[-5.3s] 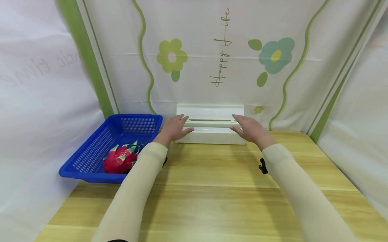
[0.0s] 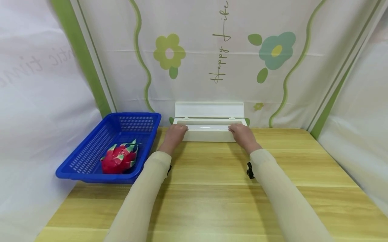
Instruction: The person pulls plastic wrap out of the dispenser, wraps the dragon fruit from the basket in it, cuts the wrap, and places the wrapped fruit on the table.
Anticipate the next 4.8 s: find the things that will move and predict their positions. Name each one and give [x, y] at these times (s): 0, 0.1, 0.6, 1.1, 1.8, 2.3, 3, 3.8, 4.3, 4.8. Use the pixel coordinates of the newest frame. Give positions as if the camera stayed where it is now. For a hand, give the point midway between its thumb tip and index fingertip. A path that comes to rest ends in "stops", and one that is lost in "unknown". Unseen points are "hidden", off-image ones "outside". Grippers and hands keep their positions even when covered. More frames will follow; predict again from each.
clear plastic wrap sheet: [209, 127] [209, 127] [209, 128] [209, 128] [210, 129] [211, 130] [211, 132] [210, 134] stops
left hand: [186, 130] [186, 130] [186, 130] [185, 130] [186, 130] [185, 132] [184, 133] [180, 138] [179, 140] [178, 142]
right hand: [230, 129] [230, 130] [231, 130] [233, 132] [235, 133] [236, 133] [237, 135] [240, 139] [243, 141] [246, 143]

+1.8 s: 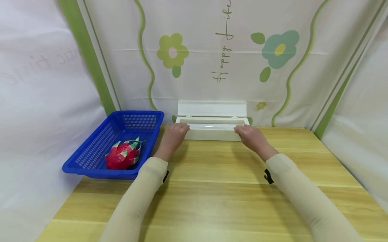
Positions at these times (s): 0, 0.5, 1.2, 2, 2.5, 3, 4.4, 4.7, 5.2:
clear plastic wrap sheet: [212, 127] [213, 128] [213, 130] [212, 132] [212, 133] [212, 135] [211, 138] [211, 140] [212, 142]
left hand: [188, 128] [188, 130] [186, 131] [182, 136] [181, 137] [180, 140] [173, 146] [175, 149] [176, 152]
right hand: [237, 131] [238, 132] [239, 133] [242, 137] [244, 139] [247, 141] [260, 150] [258, 153] [257, 158]

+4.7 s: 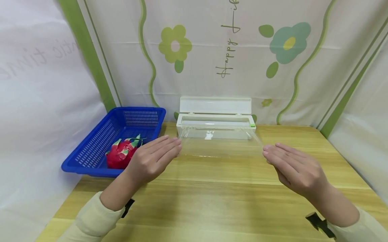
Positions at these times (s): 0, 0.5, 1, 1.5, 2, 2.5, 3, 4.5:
clear plastic wrap sheet: [219, 141] [219, 143] [218, 145] [217, 150] [216, 155] [216, 164] [216, 165] [215, 167]
left hand: [179, 149] [180, 154] [181, 157] [183, 167] [182, 178] [183, 191] [182, 194] [185, 201]
right hand: [270, 156] [269, 161] [266, 163] [263, 169] [259, 185] [255, 198] [251, 204] [246, 208]

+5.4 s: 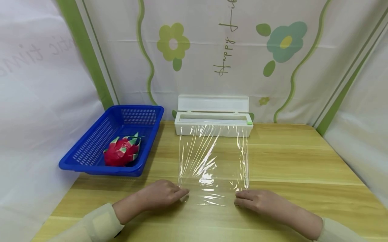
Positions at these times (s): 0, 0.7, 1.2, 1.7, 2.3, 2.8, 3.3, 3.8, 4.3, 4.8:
left hand: [183, 196] [184, 193] [183, 195] [183, 195] [183, 193] [175, 175] [153, 149] [134, 142] [127, 142] [124, 144]
right hand: [242, 204] [240, 194] [242, 175] [244, 172] stops

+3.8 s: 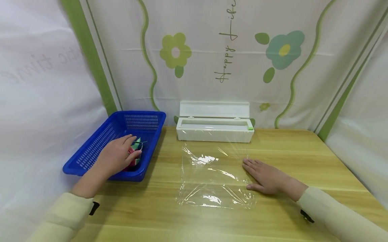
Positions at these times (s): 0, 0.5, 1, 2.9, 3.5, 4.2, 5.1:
red dragon fruit with green tips: [124, 155] [125, 156] [125, 156] [127, 150] [126, 142] [126, 137] [136, 131]
left hand: [136, 146] [129, 147] [127, 148] [128, 148] [130, 143] [128, 139] [140, 133]

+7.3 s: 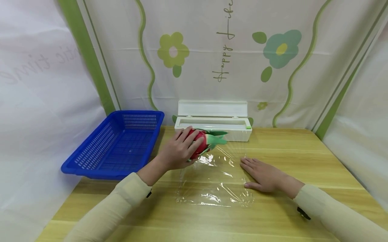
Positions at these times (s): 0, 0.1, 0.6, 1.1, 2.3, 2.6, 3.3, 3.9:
red dragon fruit with green tips: [197, 143] [199, 143] [208, 145] [211, 148] [210, 151] stops
left hand: [200, 148] [202, 149] [210, 151] [215, 154] [216, 155] [215, 156] [216, 165] [216, 167]

